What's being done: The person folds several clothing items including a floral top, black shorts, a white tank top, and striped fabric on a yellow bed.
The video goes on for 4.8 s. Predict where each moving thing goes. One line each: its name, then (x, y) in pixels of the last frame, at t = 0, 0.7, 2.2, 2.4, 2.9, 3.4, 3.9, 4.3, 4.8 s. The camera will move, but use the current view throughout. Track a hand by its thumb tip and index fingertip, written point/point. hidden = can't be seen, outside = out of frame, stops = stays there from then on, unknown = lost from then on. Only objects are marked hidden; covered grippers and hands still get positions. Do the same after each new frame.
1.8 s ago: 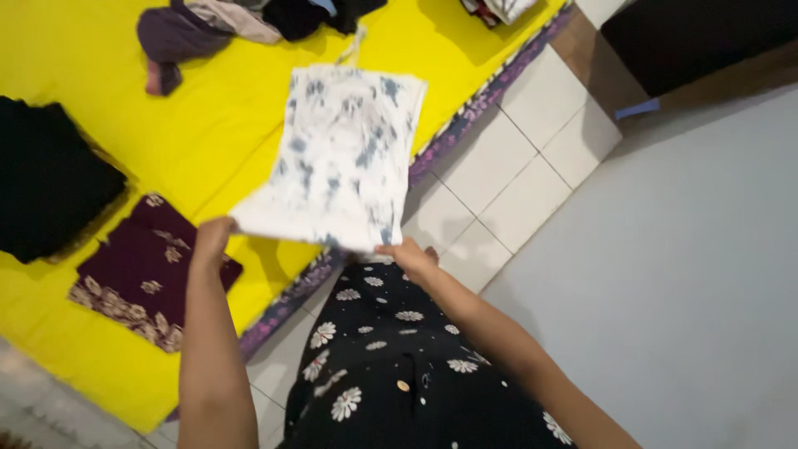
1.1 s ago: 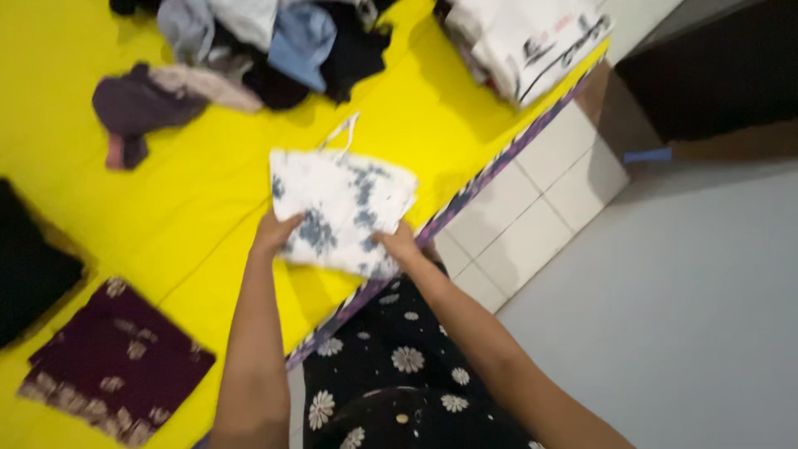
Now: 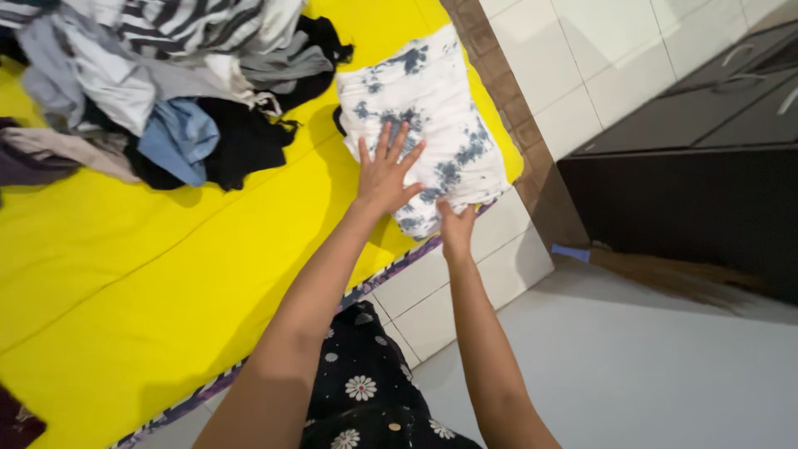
white and blue tie-dye garment: (421, 131) (418, 151) stops
black and white striped shorts: (187, 17) (174, 3) (116, 207) (65, 236) (153, 273) (171, 292) (164, 363) (169, 310) (127, 243)
left hand: (422, 190)/(423, 144) (183, 224)/(150, 193) (116, 278)/(72, 232) (139, 283)/(123, 264) (86, 316)/(104, 281) (105, 293)/(148, 283) (46, 358)/(86, 327) (116, 375)/(126, 367) (45, 268)/(11, 244)
right hand: (438, 201)/(455, 185) (227, 104)/(217, 52) (154, 257)/(150, 237) (140, 323)/(126, 276) (201, 220)/(189, 209) (213, 267)/(203, 229) (183, 332)/(166, 324) (247, 284)/(257, 268) (239, 206)/(241, 186)

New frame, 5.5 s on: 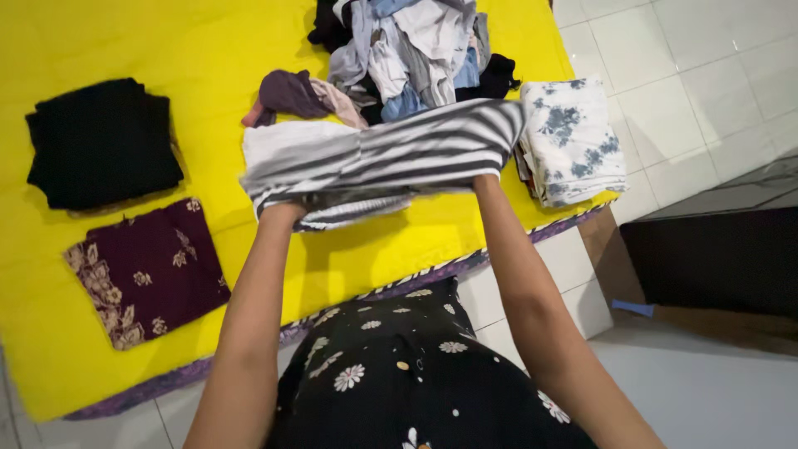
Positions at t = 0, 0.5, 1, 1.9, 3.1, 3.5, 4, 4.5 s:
black and white striped shorts: (387, 160) (369, 102) (385, 198) (386, 139) (438, 144) (414, 176) (408, 239) (406, 233)
left hand: (332, 173)/(322, 156) (335, 189)/(323, 174) (319, 262)/(320, 255) (284, 73)/(268, 61) (400, 106)/(410, 92) (375, 235)/(391, 223) (375, 246)/(372, 236) (373, 260)/(363, 255)
right hand: (449, 153)/(451, 126) (430, 183)/(430, 160) (441, 169)/(432, 171) (505, 93)/(515, 83) (500, 117)/(517, 87) (460, 255)/(463, 240) (445, 241)/(450, 229) (443, 249)/(464, 236)

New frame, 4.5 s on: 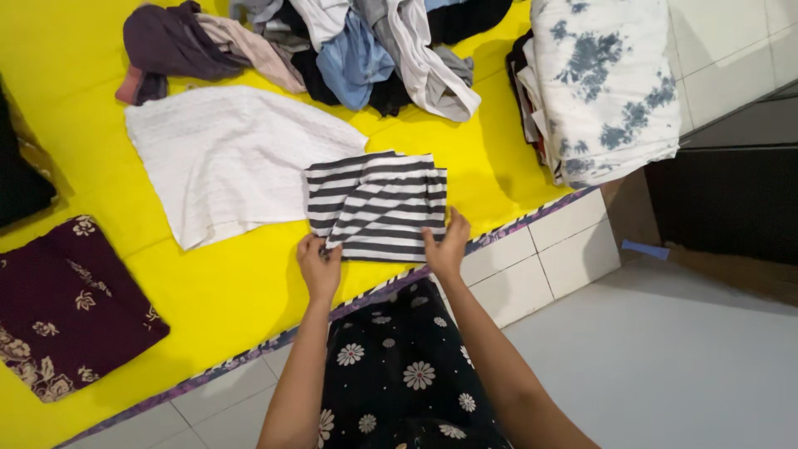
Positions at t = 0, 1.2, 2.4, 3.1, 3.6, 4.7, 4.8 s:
black and white striped shorts: (378, 207) (463, 166) (467, 173) stops
white knit tank top: (234, 162) (234, 162) (229, 153) (260, 179) (263, 285) (291, 246) (298, 238)
left hand: (338, 246)/(325, 241) (372, 121)/(361, 114) (185, 236)/(145, 231) (165, 264)/(159, 253) (92, 275)/(138, 243) (192, 311)/(186, 289) (188, 285)/(178, 278)
right hand: (425, 227)/(452, 208) (419, 199)/(436, 163) (346, 200)/(336, 188) (407, 198)/(406, 186) (366, 259)/(366, 258) (405, 222)/(411, 175) (395, 195)/(421, 149)

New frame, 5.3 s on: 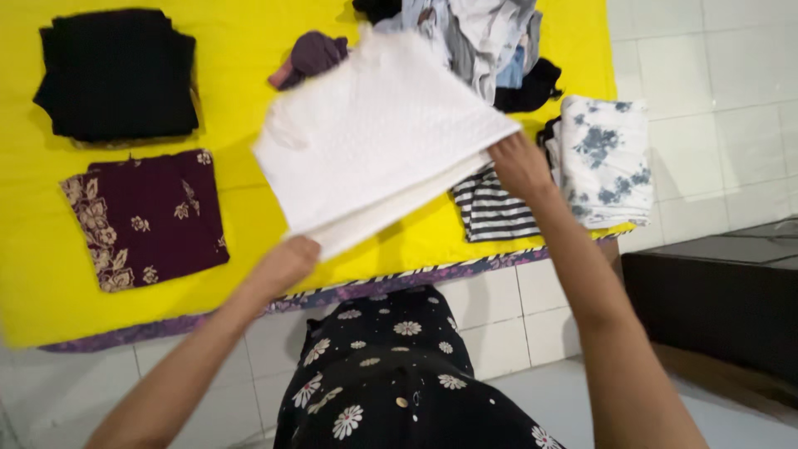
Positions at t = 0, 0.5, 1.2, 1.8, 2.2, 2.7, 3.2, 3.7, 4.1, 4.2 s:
white knit tank top: (380, 137) (396, 184) (387, 231) (372, 102) (379, 212) (386, 205) (386, 217) (379, 221) (389, 226) (399, 228)
left hand: (305, 258)/(308, 254) (386, 259)/(384, 225) (302, 259)/(311, 251) (282, 181)/(288, 163) (338, 277)/(330, 280) (341, 232)/(335, 216) (336, 224)/(343, 211) (369, 258)/(370, 232) (358, 254)/(346, 246) (386, 265)/(371, 246)
right hand: (500, 160)/(493, 137) (386, 261)/(385, 249) (485, 266)/(481, 250) (487, 162)/(490, 149) (446, 260)/(443, 252) (447, 222)/(453, 214) (437, 210)/(439, 198) (372, 248)/(384, 222) (378, 241)/(380, 226) (394, 241)/(391, 230)

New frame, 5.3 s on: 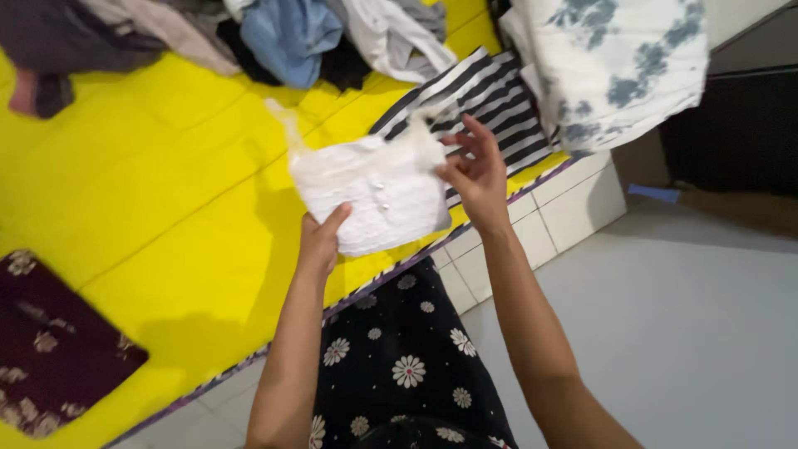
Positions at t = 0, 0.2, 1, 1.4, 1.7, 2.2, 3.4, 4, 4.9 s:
black and white striped shorts: (486, 110) (455, 132) (471, 126) (479, 116) (413, 169) (391, 192) (381, 204) (378, 215) (366, 221)
white knit tank top: (372, 190) (322, 176) (253, 200) stops
left hand: (347, 206)/(340, 193) (307, 195)/(295, 192) (446, 133)/(449, 93) (456, 168)/(472, 120) (341, 273)/(355, 221) (272, 318)/(284, 296) (304, 280)/(294, 287) (295, 297)/(280, 297) (265, 296)/(258, 272)
right hand: (440, 170)/(464, 121) (460, 129)/(472, 94) (477, 120)/(491, 97) (477, 176)/(488, 156) (476, 168)/(472, 148) (496, 210)/(488, 204) (495, 211)/(489, 207) (487, 207)/(489, 184) (529, 150)/(533, 149)

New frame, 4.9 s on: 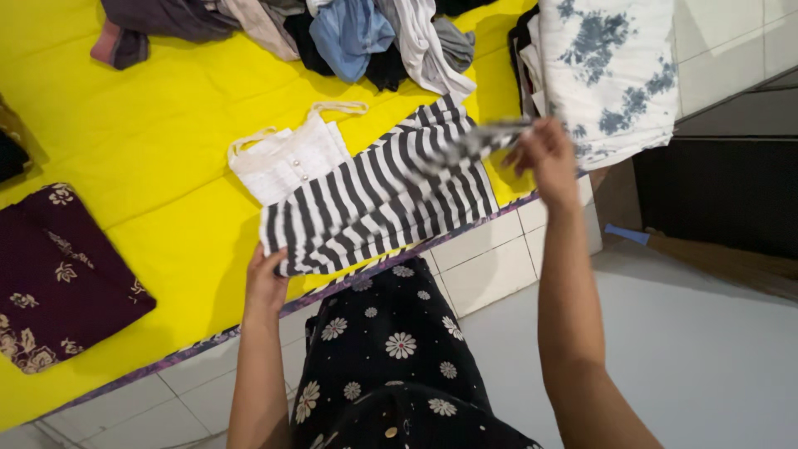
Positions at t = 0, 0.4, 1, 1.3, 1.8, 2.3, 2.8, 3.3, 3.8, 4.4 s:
black and white striped shorts: (387, 193) (393, 186) (385, 187) (386, 192) (377, 180) (396, 218) (430, 187) (429, 182) (454, 180) (498, 127)
white knit tank top: (289, 158) (289, 158) (289, 158) (289, 158) (289, 158) (289, 158) (289, 158) (289, 158) (289, 158) (344, 151)
left hand: (288, 254)/(283, 235) (306, 265)/(299, 251) (305, 243)/(282, 243) (292, 244)/(286, 245) (263, 237)/(255, 223) (312, 285)/(302, 278) (392, 259)/(390, 243) (414, 229)/(403, 204) (307, 227)/(324, 225) (331, 198)/(321, 165)
right hand: (528, 139)/(531, 138) (504, 193)/(510, 188) (474, 164)/(487, 166) (506, 189)/(513, 189) (476, 103)/(474, 106) (474, 183)/(485, 183) (384, 263)/(388, 253) (403, 244)/(414, 211) (477, 198)/(472, 202) (512, 151)/(509, 144)

